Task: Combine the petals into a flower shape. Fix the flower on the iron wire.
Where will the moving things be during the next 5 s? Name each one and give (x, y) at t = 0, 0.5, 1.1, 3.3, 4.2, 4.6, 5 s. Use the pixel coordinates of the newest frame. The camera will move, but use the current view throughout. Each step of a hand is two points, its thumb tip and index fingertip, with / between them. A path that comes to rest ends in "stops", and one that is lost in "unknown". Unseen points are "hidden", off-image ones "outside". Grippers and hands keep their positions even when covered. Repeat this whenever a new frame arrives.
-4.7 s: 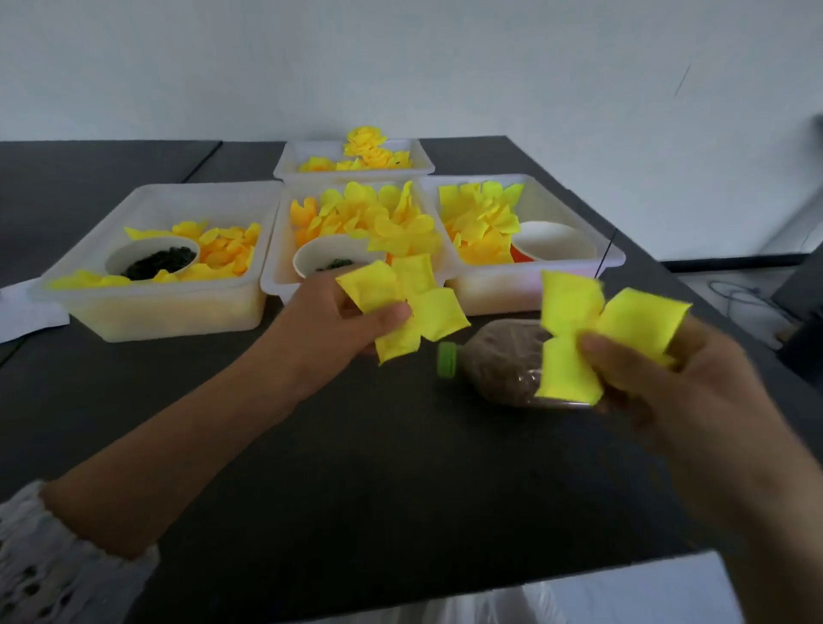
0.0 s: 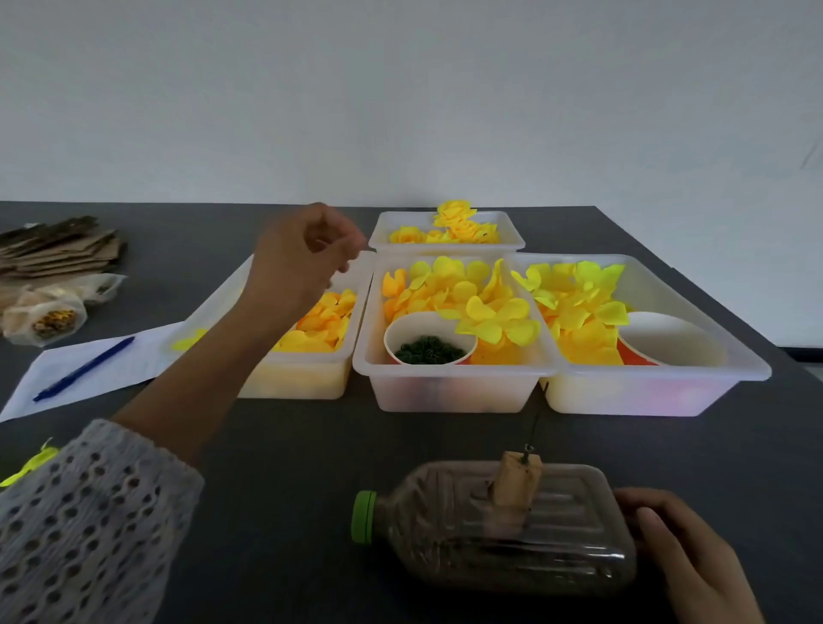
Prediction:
small dark green plastic bead: hidden (474, 356) (526, 365) (526, 443) (526, 443) (526, 443) hidden
small yellow four-lobed petal piece: hidden hidden hidden hidden (335, 276) (491, 352) (577, 411)

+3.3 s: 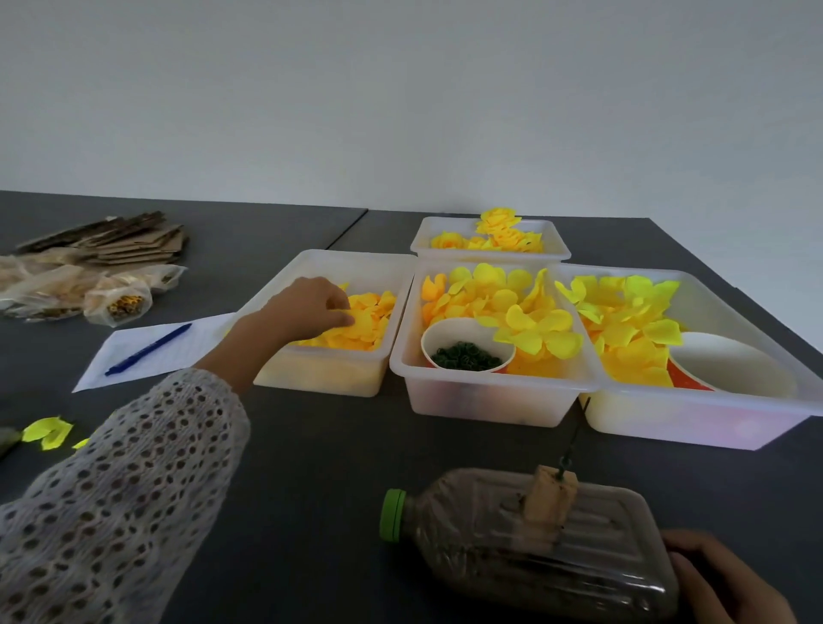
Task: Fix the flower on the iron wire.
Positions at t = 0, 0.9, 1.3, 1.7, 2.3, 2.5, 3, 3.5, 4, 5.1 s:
small yellow four-lobed petal piece: hidden (380, 276) (535, 360) (625, 428) (607, 356) (618, 317) (619, 278) (598, 401) (587, 408) (581, 405)

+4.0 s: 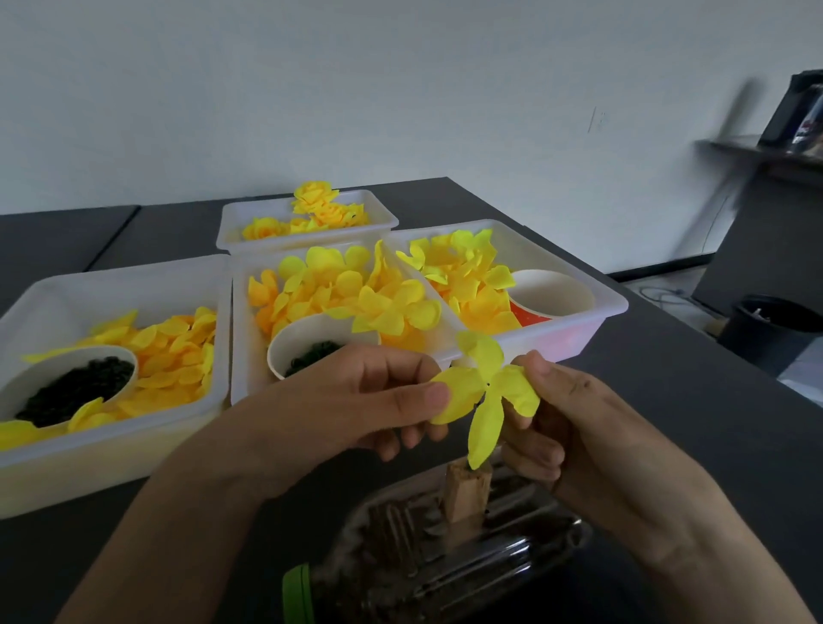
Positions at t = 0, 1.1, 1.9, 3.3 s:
left hand: (449, 399)/(443, 427) (439, 378)/(430, 411) (452, 382)/(441, 411) (502, 393)/(486, 324)
right hand: (524, 360)/(522, 415) (526, 365)/(527, 410) (536, 360)/(538, 414) (515, 392)/(489, 410)

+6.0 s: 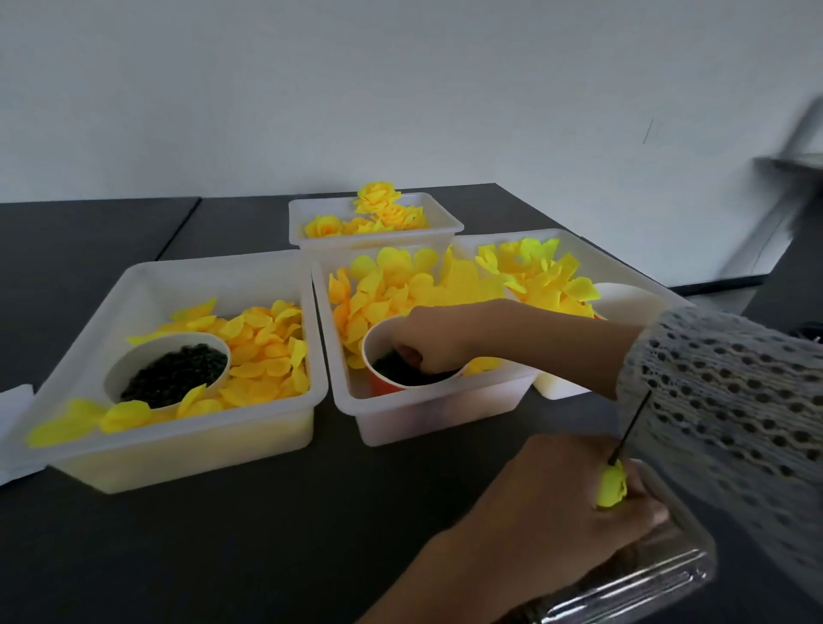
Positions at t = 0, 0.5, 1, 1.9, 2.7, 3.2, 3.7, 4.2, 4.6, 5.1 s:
small yellow four-lobed petal piece: hidden (612, 482) (609, 477) (609, 477) (607, 478) (606, 488) (592, 485) (602, 481) (603, 483) (609, 496)
green plastic cage cap: hidden hidden (546, 300) (616, 383) (595, 449) (596, 469) (599, 470) stops
yellow rounded petal piece: hidden hidden hidden hidden hidden hidden hidden (464, 312) (481, 267) (622, 367)

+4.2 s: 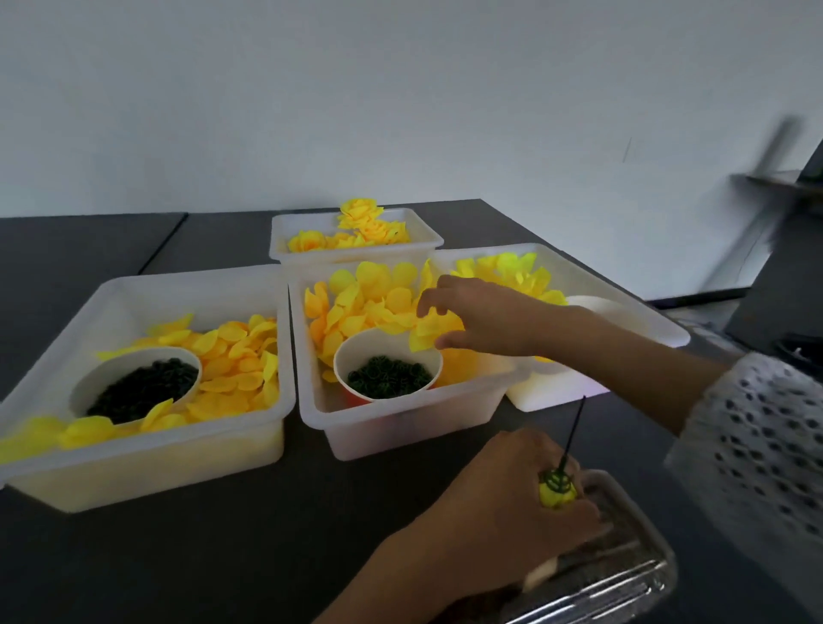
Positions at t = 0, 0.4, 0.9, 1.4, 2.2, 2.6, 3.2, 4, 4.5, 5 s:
yellow rounded petal piece: (435, 324) (447, 280) (573, 377) (599, 402) (570, 486) (560, 500) stops
yellow rounded petal piece: (437, 340) (437, 340) (437, 340) (437, 340) (437, 340) (437, 340) (421, 317) (583, 382) (599, 411) (595, 410)
left hand: (596, 497)/(575, 483) (604, 505)/(579, 496) (495, 346)/(564, 425) (545, 372)/(550, 416) (521, 459)/(493, 528) (486, 413)/(484, 469) (478, 399)/(486, 439) (508, 347)/(502, 418) (547, 383)/(535, 429) (528, 376)/(538, 427)
right hand: (435, 343)/(422, 319) (485, 261)/(486, 259) (621, 372)/(644, 388) (643, 403)/(668, 416) (600, 493)/(617, 500) (640, 446)/(632, 442) (437, 319)/(427, 314) (599, 352)/(590, 357) (595, 400)/(614, 354) (650, 382)/(692, 450)

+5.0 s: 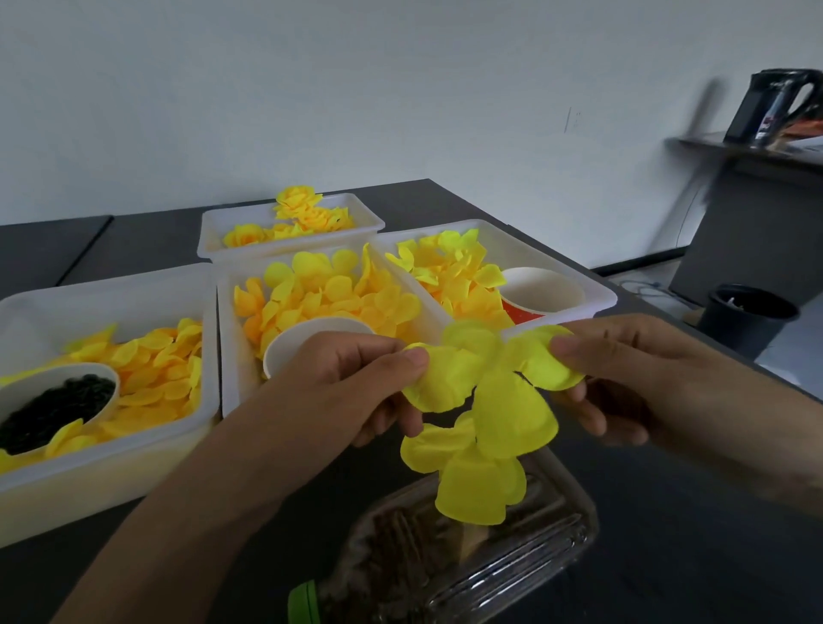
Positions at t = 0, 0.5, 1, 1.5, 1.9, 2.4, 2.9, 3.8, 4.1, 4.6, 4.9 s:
yellow rounded petal piece: (492, 380) (490, 391) (482, 391) (473, 450) (479, 463) (472, 466) stops
large yellow square-tipped petal piece: hidden hidden hidden hidden hidden (479, 256) (486, 219) (558, 362) (520, 345) (482, 385) (485, 393)
left hand: (424, 354)/(444, 403) (437, 362)/(429, 438) (430, 391)/(434, 450) (437, 444)/(426, 503) (445, 458)/(417, 521) (364, 345)/(361, 386) (368, 341)/(391, 382) (563, 309)/(511, 356) (541, 388)/(501, 394) (451, 400)/(447, 437) (444, 390)/(443, 430)
right hand: (543, 346)/(586, 407) (546, 346)/(572, 407) (533, 353)/(558, 412) (508, 407)/(541, 453) (508, 409)/(535, 456) (474, 261)/(492, 255) (508, 220)/(506, 220) (644, 241)/(559, 287) (549, 261)/(533, 308) (502, 331)/(541, 396) (516, 325)/(556, 397)

